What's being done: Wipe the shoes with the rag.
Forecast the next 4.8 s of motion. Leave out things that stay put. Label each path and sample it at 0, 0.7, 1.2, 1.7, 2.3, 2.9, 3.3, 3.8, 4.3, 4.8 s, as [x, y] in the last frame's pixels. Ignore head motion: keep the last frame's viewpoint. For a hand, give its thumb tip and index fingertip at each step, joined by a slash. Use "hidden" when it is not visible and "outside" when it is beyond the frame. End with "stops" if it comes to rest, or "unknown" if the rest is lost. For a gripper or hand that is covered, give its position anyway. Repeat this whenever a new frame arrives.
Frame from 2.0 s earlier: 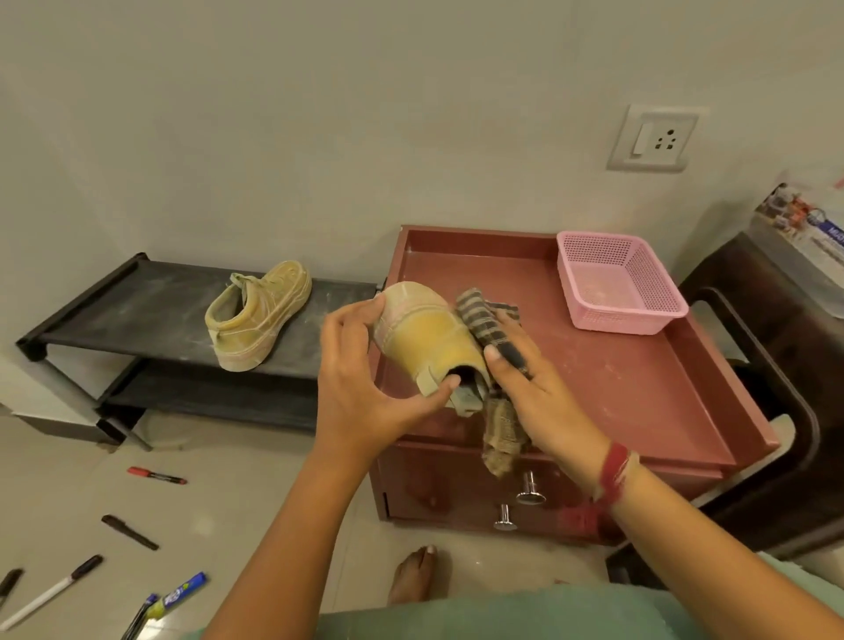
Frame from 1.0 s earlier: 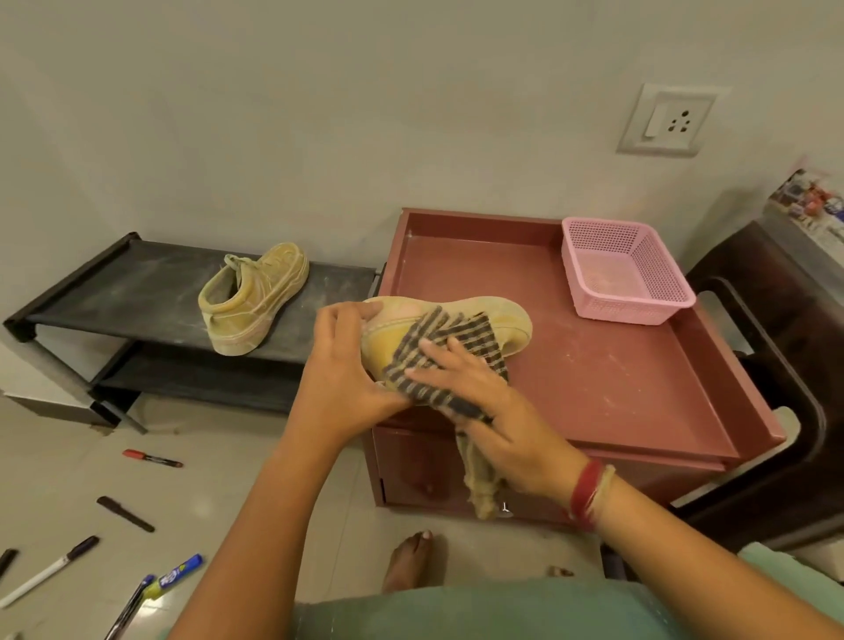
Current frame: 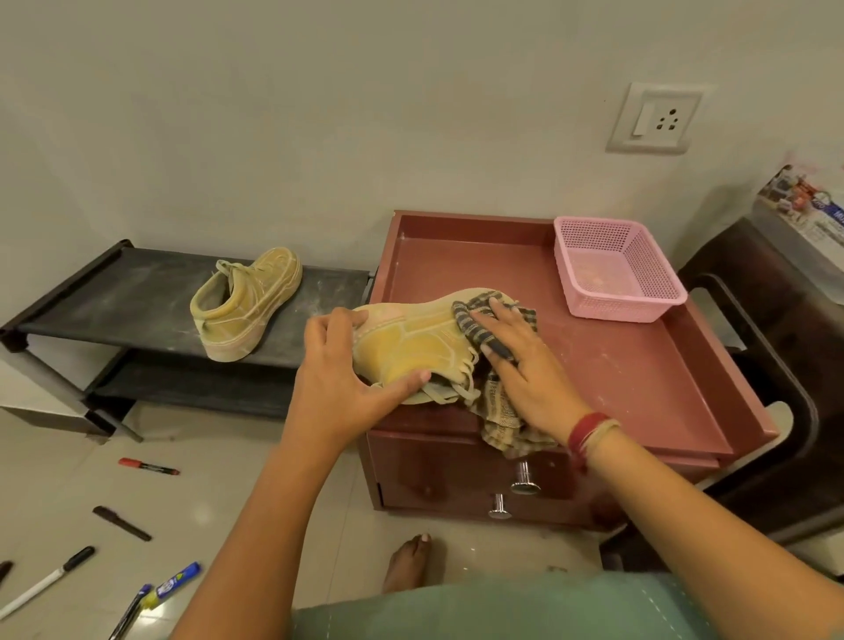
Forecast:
checkered rag: [498, 367] [446, 354] [504, 357] [483, 350] [483, 357] [474, 360] [487, 367] [487, 368] [489, 377] [485, 349]
left hand: [431, 376]/[372, 317] [433, 389]/[380, 322] [407, 369]/[354, 312] [417, 353]/[392, 319] [424, 368]/[407, 327] [427, 376]/[407, 330] [429, 381]/[409, 336] [427, 381]/[405, 333] [426, 385]/[404, 339] [419, 359]/[402, 331]
right hand: [488, 345]/[472, 305] [433, 351]/[406, 318] [500, 336]/[485, 295] [472, 366]/[446, 327] [482, 378]/[441, 341] [468, 385]/[429, 345] [488, 350]/[455, 312] [480, 341]/[453, 306] [499, 339]/[472, 306] [491, 364]/[458, 317]

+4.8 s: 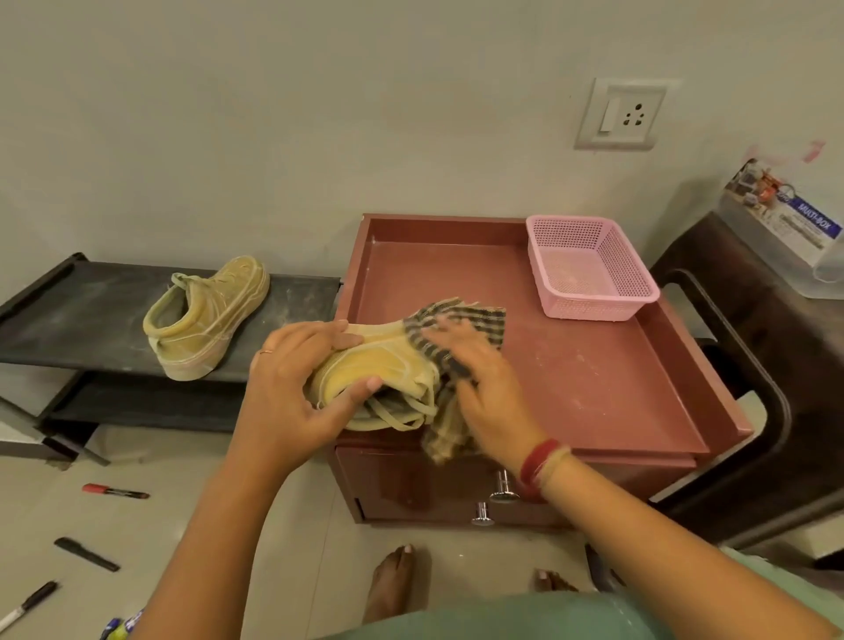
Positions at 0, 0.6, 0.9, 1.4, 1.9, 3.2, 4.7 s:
checkered rag: [455, 359] [482, 374] [480, 376] [485, 393] [444, 357] [456, 350] [473, 358]
left hand: [379, 376]/[364, 345] [376, 372]/[360, 340] [379, 373]/[365, 340] [383, 378]/[366, 341] [384, 389]/[353, 332] [382, 376]/[336, 322] [377, 367]/[328, 332]
right hand: [462, 374]/[425, 326] [492, 366]/[467, 316] [488, 363]/[467, 316] [498, 360]/[472, 325] [422, 344]/[413, 309] [430, 364]/[432, 315] [454, 348]/[456, 308]

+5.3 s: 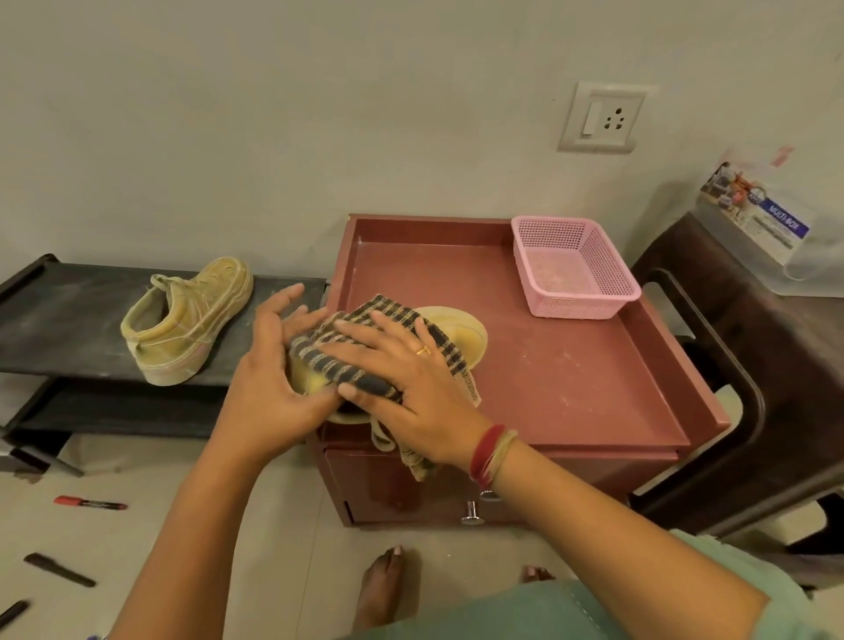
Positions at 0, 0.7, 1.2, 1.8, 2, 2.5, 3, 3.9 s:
yellow sneaker: [369, 367] [359, 357] [372, 354] [380, 348] stops
checkered rag: [382, 354] [421, 354] [469, 356] [505, 368] [497, 380] [520, 343] [429, 340] [497, 361]
left hand: [359, 383]/[309, 284] [362, 366]/[313, 290] [360, 356]/[317, 295] [359, 349]/[316, 295] [356, 345]/[317, 293] [359, 351]/[319, 296] [364, 359]/[321, 296] [368, 364]/[322, 298]
right hand: [340, 375]/[322, 335] [389, 374]/[382, 316] [442, 386]/[424, 318] [483, 392]/[446, 335] [488, 379]/[474, 317] [534, 330]/[536, 280] [415, 343]/[433, 294] [516, 362]/[515, 303]

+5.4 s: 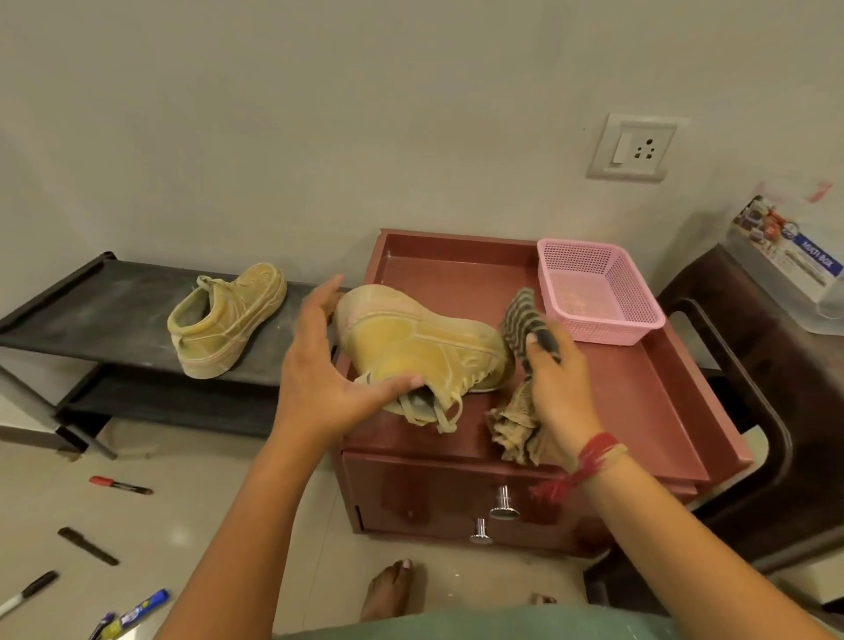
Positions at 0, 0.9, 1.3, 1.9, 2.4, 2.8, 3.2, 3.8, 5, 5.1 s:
yellow sneaker: [419, 351] [417, 376] [409, 368] [376, 364] [373, 365] [377, 361] [375, 368] [381, 367] [382, 384] [373, 383]
checkered rag: [524, 372] [450, 322] [469, 347] [442, 347] [408, 338] [431, 342] [409, 341] [445, 349] [446, 348] [442, 355]
left hand: [428, 382]/[348, 275] [467, 388]/[385, 253] [429, 410]/[383, 305] [403, 398]/[339, 300] [405, 380]/[341, 299] [411, 393]/[347, 306] [412, 388]/[350, 306] [407, 406]/[345, 313] [401, 438]/[351, 326] [401, 435]/[349, 326]
right hand: [525, 337]/[528, 310] [422, 352]/[398, 318] [441, 329]/[431, 293] [411, 327]/[399, 299] [377, 334]/[360, 308] [399, 323]/[384, 293] [391, 339]/[369, 314] [418, 336]/[403, 313] [411, 350]/[400, 323] [393, 356]/[383, 330]

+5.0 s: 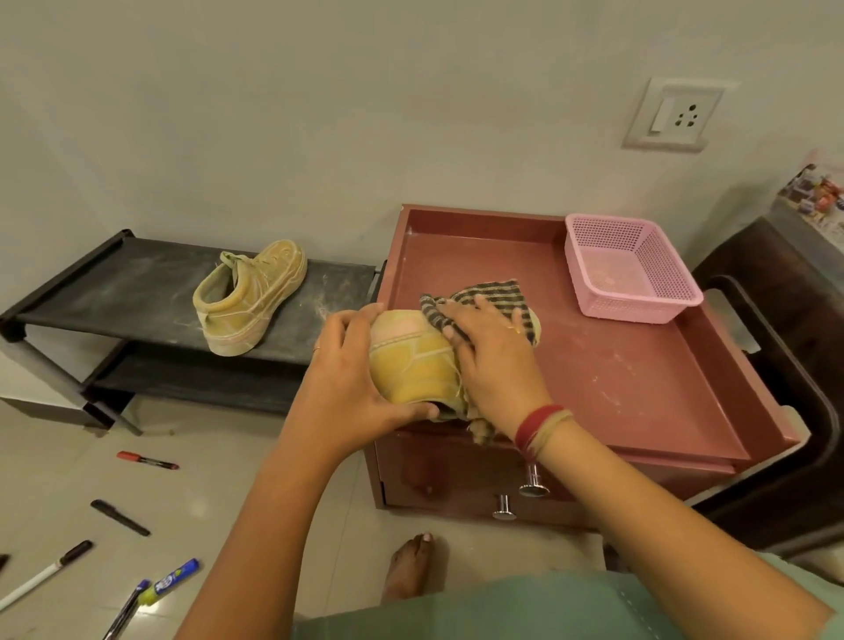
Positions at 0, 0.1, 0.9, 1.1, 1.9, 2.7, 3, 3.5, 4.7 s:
yellow sneaker: [419, 359] [410, 359] [430, 355] [429, 360] [437, 360] [440, 357] [443, 353] stops
checkered rag: [483, 323] [479, 331] [509, 320] [488, 326] [513, 322] [513, 339] [524, 341] stops
right hand: [447, 325]/[434, 298] [429, 332]/[417, 305] [484, 323]/[466, 298] [445, 337]/[426, 311] [477, 331]/[459, 307] [497, 334]/[478, 302] [510, 319]/[494, 293] [506, 322]/[489, 294] [510, 330]/[501, 299]

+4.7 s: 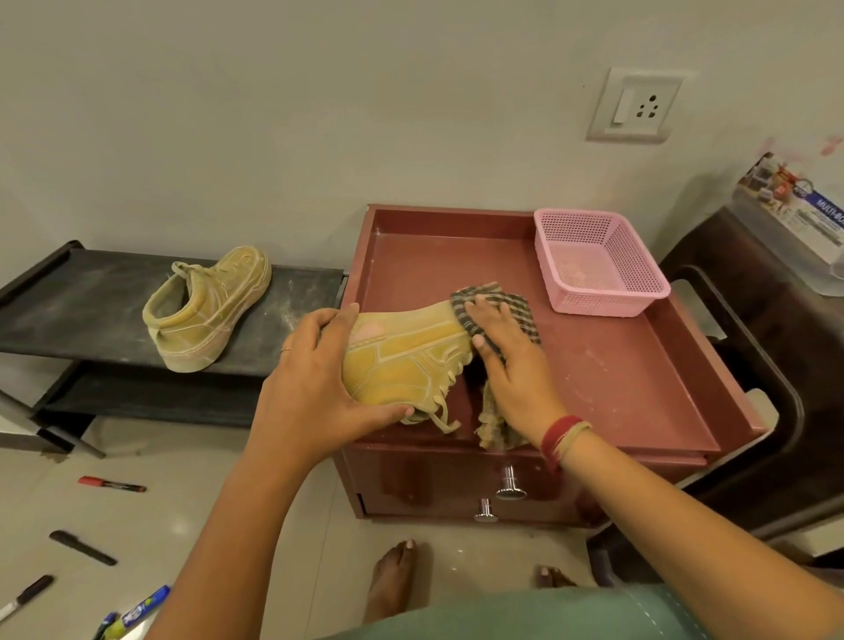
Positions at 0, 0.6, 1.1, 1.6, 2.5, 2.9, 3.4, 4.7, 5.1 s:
yellow sneaker: [409, 356] [418, 354] [419, 351] [423, 343] [393, 351] [400, 359] [379, 352] [411, 343] [407, 344]
checkered rag: [497, 340] [505, 365] [510, 366] [430, 336] [415, 308] [494, 326] [454, 314] [521, 353] [511, 353]
left hand: [415, 411]/[356, 300] [416, 416]/[359, 304] [411, 416]/[358, 298] [391, 385]/[330, 265] [396, 396]/[335, 275] [397, 417]/[356, 294] [397, 398]/[342, 285] [381, 376]/[345, 311] [381, 371]/[342, 306]
right hand: [479, 333]/[469, 300] [503, 319]/[506, 287] [509, 328]/[502, 297] [347, 362]/[323, 319] [374, 325]/[359, 285] [442, 347]/[435, 298] [391, 352]/[373, 313] [502, 304]/[513, 285] [506, 309]/[501, 300]

